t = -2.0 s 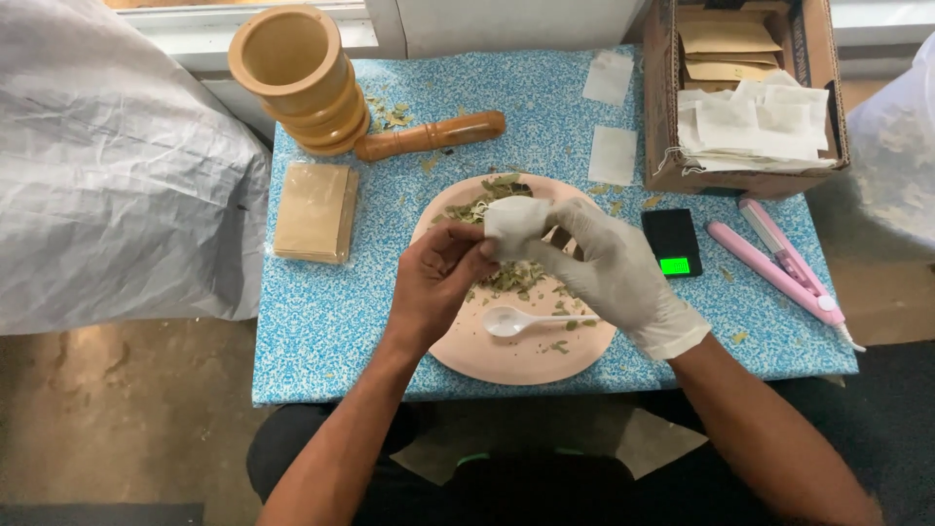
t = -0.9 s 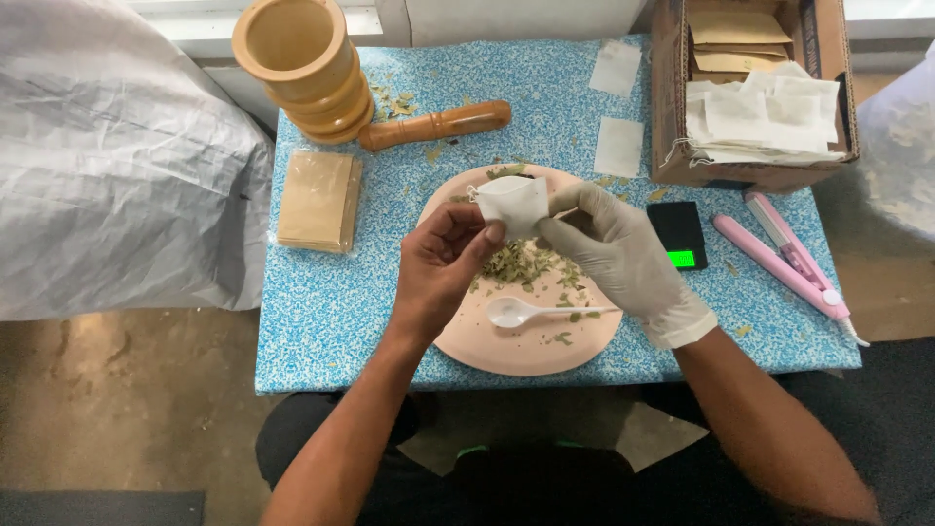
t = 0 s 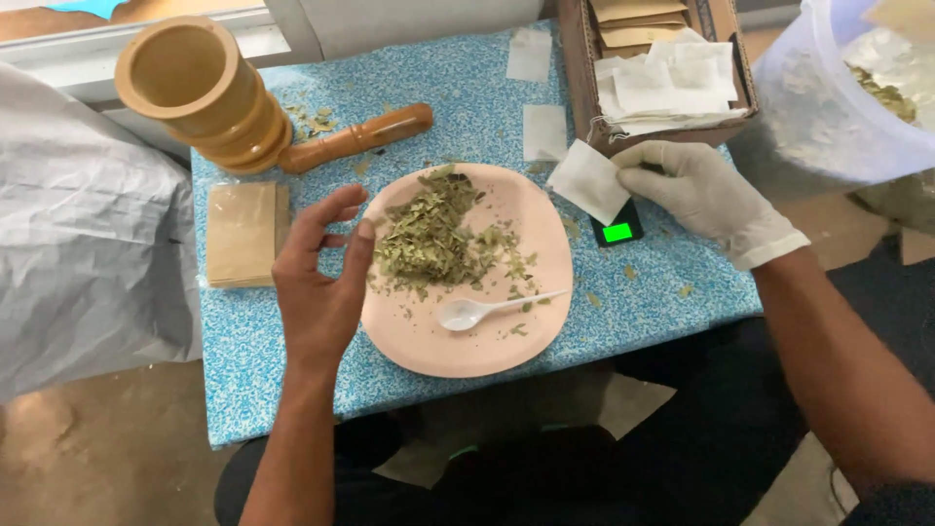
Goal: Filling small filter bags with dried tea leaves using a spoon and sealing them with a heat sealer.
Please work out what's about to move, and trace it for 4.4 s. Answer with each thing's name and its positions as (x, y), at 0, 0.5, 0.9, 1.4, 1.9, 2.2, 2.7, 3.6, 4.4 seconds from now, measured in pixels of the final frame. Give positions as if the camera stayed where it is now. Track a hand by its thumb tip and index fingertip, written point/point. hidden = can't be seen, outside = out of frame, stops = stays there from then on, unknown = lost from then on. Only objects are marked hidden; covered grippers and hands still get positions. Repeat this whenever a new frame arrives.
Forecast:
white filter tea bag: (589, 181) (603, 190) (608, 191) (608, 191) (608, 191) (608, 191) (602, 190) (547, 193) (486, 229)
left hand: (368, 223)/(356, 186) (372, 227)/(369, 194) (371, 229)/(369, 204) (358, 223)/(362, 207) (357, 221)/(361, 207) (354, 220)/(361, 211) (358, 221)/(362, 211) (473, 274)/(477, 240) (466, 253)/(465, 225)
right hand: (619, 176)/(607, 166) (637, 177)/(628, 161) (656, 136)/(626, 122) (621, 150)/(600, 147) (671, 145)/(662, 144) (660, 159)/(655, 160) (614, 189)/(620, 183) (563, 206)/(565, 195) (511, 228)/(514, 195)

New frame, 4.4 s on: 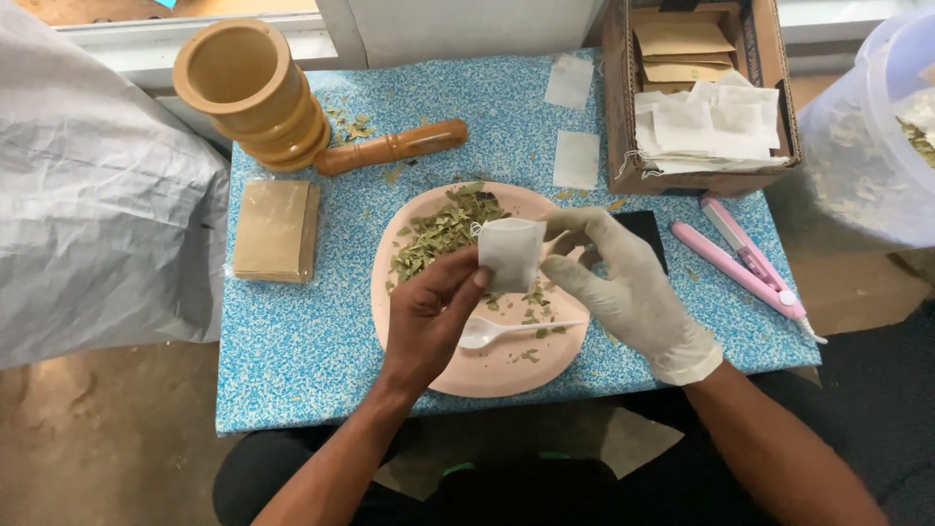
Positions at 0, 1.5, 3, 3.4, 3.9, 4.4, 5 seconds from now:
white filter tea bag: (510, 254) (523, 266) (496, 271) (488, 263) (501, 285) (493, 286) (474, 321)
pink heat sealer: (739, 262) (739, 262) (625, 278) (529, 269) (526, 263) (532, 265) (516, 300)
left hand: (487, 275)/(489, 247) (499, 286)/(494, 265) (478, 284)/(483, 243) (478, 291)/(477, 245) (478, 291)/(482, 242) (461, 280)/(480, 242) (446, 263)/(470, 264)
right hand: (536, 256)/(541, 222) (529, 270)/(532, 266) (627, 295)/(600, 270) (542, 290)/(513, 238) (533, 289)/(509, 239) (542, 293)/(522, 247) (528, 321)/(506, 278)

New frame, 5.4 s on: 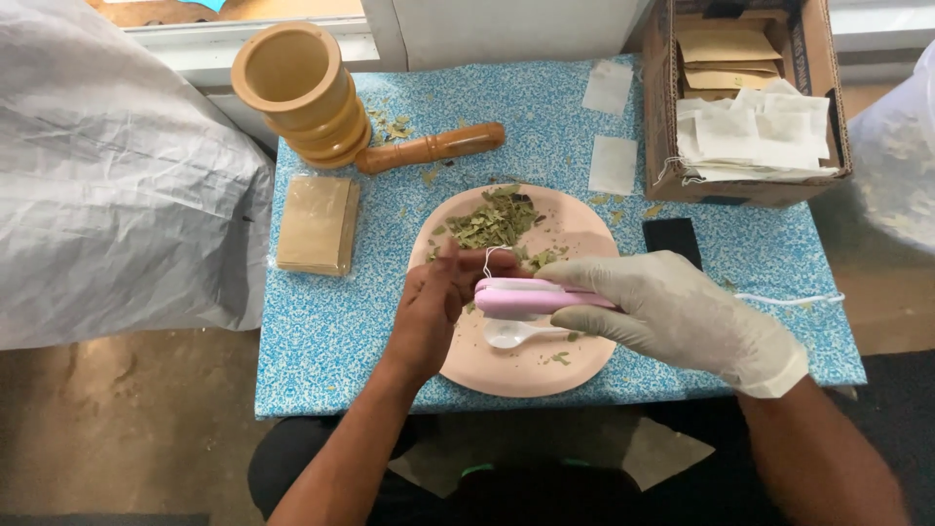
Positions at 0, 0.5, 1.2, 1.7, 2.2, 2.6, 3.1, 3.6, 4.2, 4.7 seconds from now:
white filter tea bag: (511, 317) (533, 301) (532, 310) (527, 298) (526, 301) (523, 295) (518, 288) (511, 273) stops
pink heat sealer: (549, 297) (556, 279) (557, 279) (553, 280) (552, 281) (547, 277) (544, 267) (542, 247) stops
left hand: (451, 240)/(515, 262) (520, 298)/(533, 265) (521, 299)/(534, 273) (514, 297)/(529, 269) (517, 295)/(526, 279) (510, 288)/(523, 273) (518, 296)/(527, 260) (497, 267)/(510, 247) (494, 259)/(504, 242) (495, 252)/(499, 247)
right hand: (561, 319)/(537, 276) (566, 304)/(539, 262) (563, 303)/(539, 264) (559, 306)/(542, 261) (553, 310)/(543, 268) (548, 305)/(544, 278) (546, 295)/(525, 247) (546, 273)/(539, 228) (543, 266)/(533, 223) (533, 271)/(528, 231)

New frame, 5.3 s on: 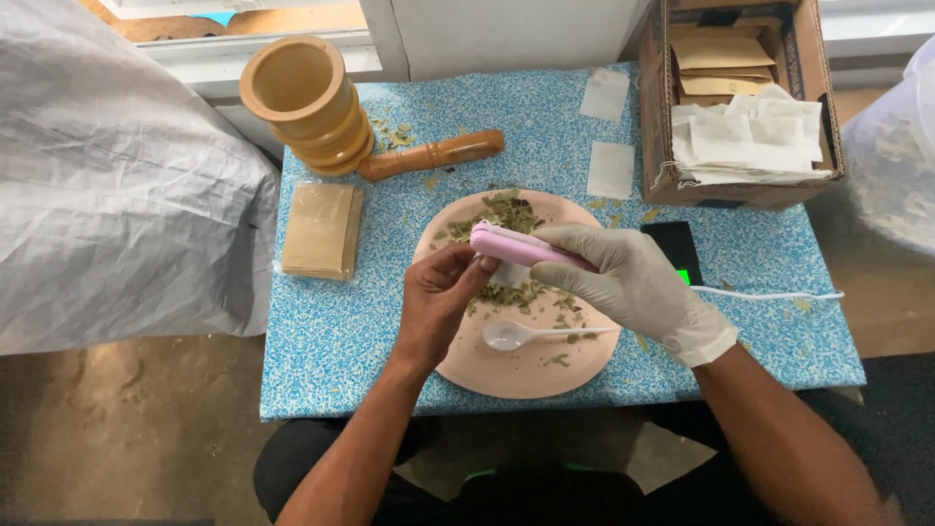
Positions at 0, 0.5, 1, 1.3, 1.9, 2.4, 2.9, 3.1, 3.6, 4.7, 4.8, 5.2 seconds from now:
white filter tea bag: (508, 270) (507, 270) (497, 251) (489, 242) (483, 241) (476, 237) (519, 267) (526, 274) (520, 273) (738, 123) stops
pink heat sealer: (536, 250) (540, 247) (564, 248) (671, 228) (753, 253) (750, 252) (770, 266) stops
left hand: (496, 256)/(498, 250) (505, 261)/(505, 255) (491, 260)/(498, 247) (477, 251)/(484, 244) (471, 249)/(479, 239) (462, 247)/(468, 227) (501, 272)/(509, 273) (507, 278)/(518, 273) (506, 279)/(518, 270) (436, 243)/(440, 232) (431, 245)/(440, 234) (414, 248)/(421, 225)
right hand: (532, 274)/(524, 239) (526, 270)/(520, 237) (564, 276)/(552, 223) (665, 252)/(658, 204) (743, 269)/(755, 244) (737, 277)/(773, 253) (615, 283)/(612, 185) (537, 283)/(518, 200) (514, 268)/(515, 247) (730, 135)/(752, 137) (728, 136)/(748, 140) (579, 278)/(578, 267)

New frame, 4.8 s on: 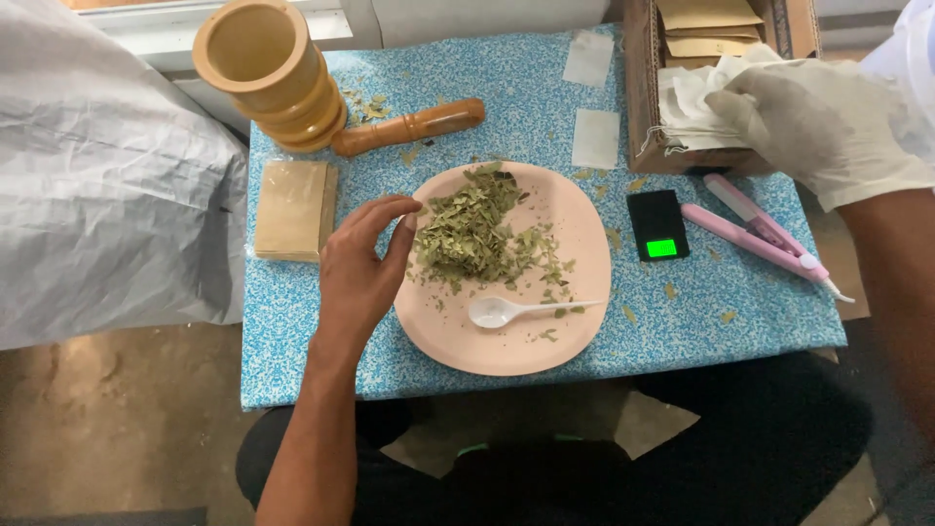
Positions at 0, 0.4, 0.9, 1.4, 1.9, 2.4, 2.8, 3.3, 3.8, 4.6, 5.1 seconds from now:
white plastic spoon: (516, 310) (516, 310) (515, 308) (538, 227) (504, 271) (531, 240) (483, 251) (536, 247) (506, 230) (452, 243) (497, 269)
pile of dried tea leaves: (467, 232) (467, 232) (467, 232) (484, 262) (468, 273) (470, 279) (463, 275) stops
left hand: (413, 219)/(422, 208) (395, 224)/(402, 199) (393, 238)/(400, 203) (414, 309)/(403, 247) (386, 296)/(376, 244) (381, 260)/(387, 218) (347, 242)/(381, 206) (359, 239)/(378, 213) (377, 244)/(385, 214) (383, 262)/(388, 231) (385, 273)/(385, 245)
right hand: (718, 96)/(738, 101) (569, 249)/(567, 237) (529, 312)/(562, 297) (580, 238)/(588, 225) (545, 260)/(539, 267) (574, 242)/(564, 225) (518, 246)/(506, 235) (585, 251)/(575, 237) (537, 229)/(534, 220) (481, 230)/(469, 224) (543, 258)/(533, 251)

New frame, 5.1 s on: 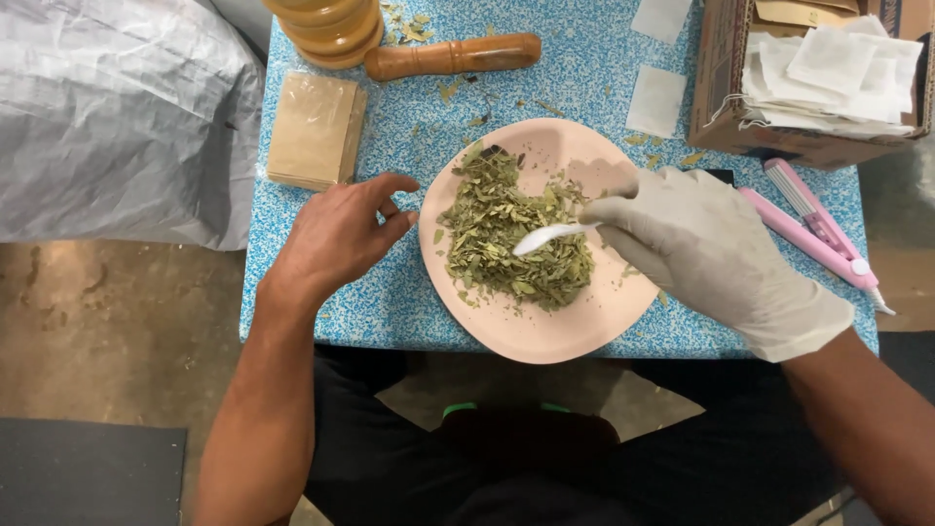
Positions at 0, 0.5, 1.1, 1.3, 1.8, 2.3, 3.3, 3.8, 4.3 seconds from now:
white plastic spoon: (552, 231) (538, 239) (535, 237) (512, 244) (556, 243) (613, 273) (588, 268) (577, 284) (582, 239)
left hand: (413, 218)/(415, 188) (414, 219)/(414, 208) (410, 217)/(416, 208) (409, 216)/(413, 207) (407, 219)/(411, 209) (406, 221)/(409, 212) (405, 222)/(408, 212) (388, 220)/(408, 211) (390, 224)/(410, 212)
right hand: (598, 226)/(588, 216) (565, 236)/(550, 224) (577, 238)/(564, 220) (545, 238)/(537, 230) (599, 244)/(584, 228) (671, 271)/(642, 258) (651, 274)/(614, 254) (633, 276)/(628, 287) (627, 252)/(612, 226)

